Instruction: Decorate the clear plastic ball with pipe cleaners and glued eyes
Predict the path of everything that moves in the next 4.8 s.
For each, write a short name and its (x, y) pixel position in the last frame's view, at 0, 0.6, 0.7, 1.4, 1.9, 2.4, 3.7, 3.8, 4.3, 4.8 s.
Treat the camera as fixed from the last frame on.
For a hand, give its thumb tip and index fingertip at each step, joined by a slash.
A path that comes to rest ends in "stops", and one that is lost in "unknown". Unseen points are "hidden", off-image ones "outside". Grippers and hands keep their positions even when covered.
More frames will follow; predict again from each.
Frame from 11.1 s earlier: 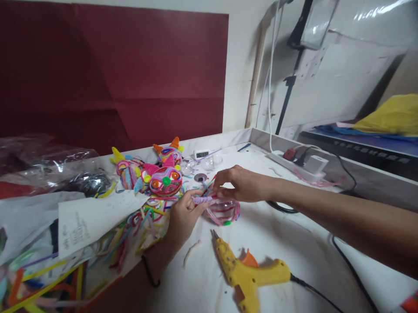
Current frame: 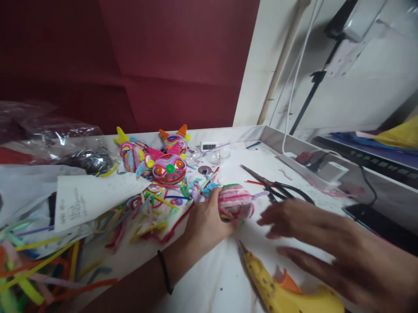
small lilac pipe cleaner ear: (197, 195) (210, 189) (212, 187) (232, 178) (231, 185) (228, 192) hidden hidden hidden hidden
left hand: (239, 218)/(224, 189) (234, 220)/(221, 197) (234, 218)/(221, 193) (234, 218)/(222, 190) (234, 218)/(221, 192) (234, 218)/(222, 192) (235, 218)/(223, 194) (235, 217)/(222, 195) (237, 217)/(223, 193) (221, 198)/(220, 192)
right hand: (287, 255)/(263, 243) (189, 198)/(191, 194) (191, 195)/(192, 192) (232, 171)/(227, 175) (237, 189)/(227, 182) (237, 194)/(224, 187) (235, 199)/(220, 193) (235, 199)/(221, 193) (233, 200)/(220, 192) (230, 199)/(217, 187)

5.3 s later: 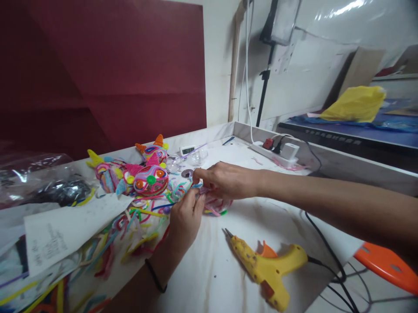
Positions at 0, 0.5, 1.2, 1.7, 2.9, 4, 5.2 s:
small lilac pipe cleaner ear: hidden (206, 193) (202, 192) (201, 193) (199, 196) (197, 197) (196, 199)
left hand: (201, 196)/(202, 196) (201, 195)/(200, 194) (200, 195)/(197, 197) (200, 197)/(196, 200) (205, 205)/(198, 192) (202, 204)/(197, 192) (159, 191)/(160, 184)
right hand: (209, 195)/(195, 185) (229, 192)/(213, 178) (223, 190)/(208, 176) (222, 190)/(206, 176) (221, 193)/(203, 179) (223, 178)/(213, 165) (254, 162)/(242, 164)

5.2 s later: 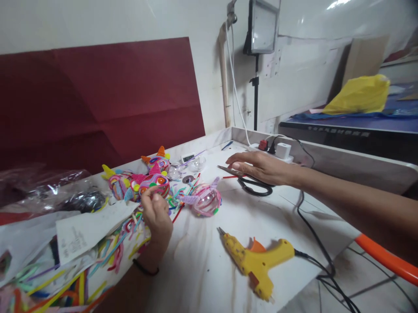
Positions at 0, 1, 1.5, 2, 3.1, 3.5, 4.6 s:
right hand: (232, 165)/(227, 167) outside unknown

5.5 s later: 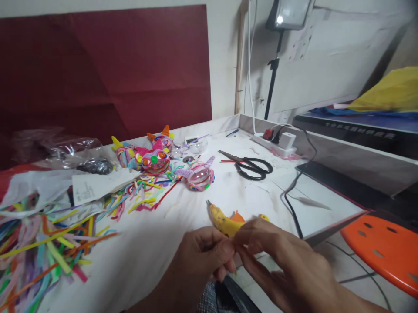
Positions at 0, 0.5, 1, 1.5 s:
left hand: (239, 239)/(229, 260) (235, 219)/(234, 236) (221, 211)/(221, 226) (205, 195)/(203, 204)
right hand: (245, 254)/(248, 270) (243, 220)/(259, 213) (255, 207)/(243, 209) (256, 211)/(247, 208)

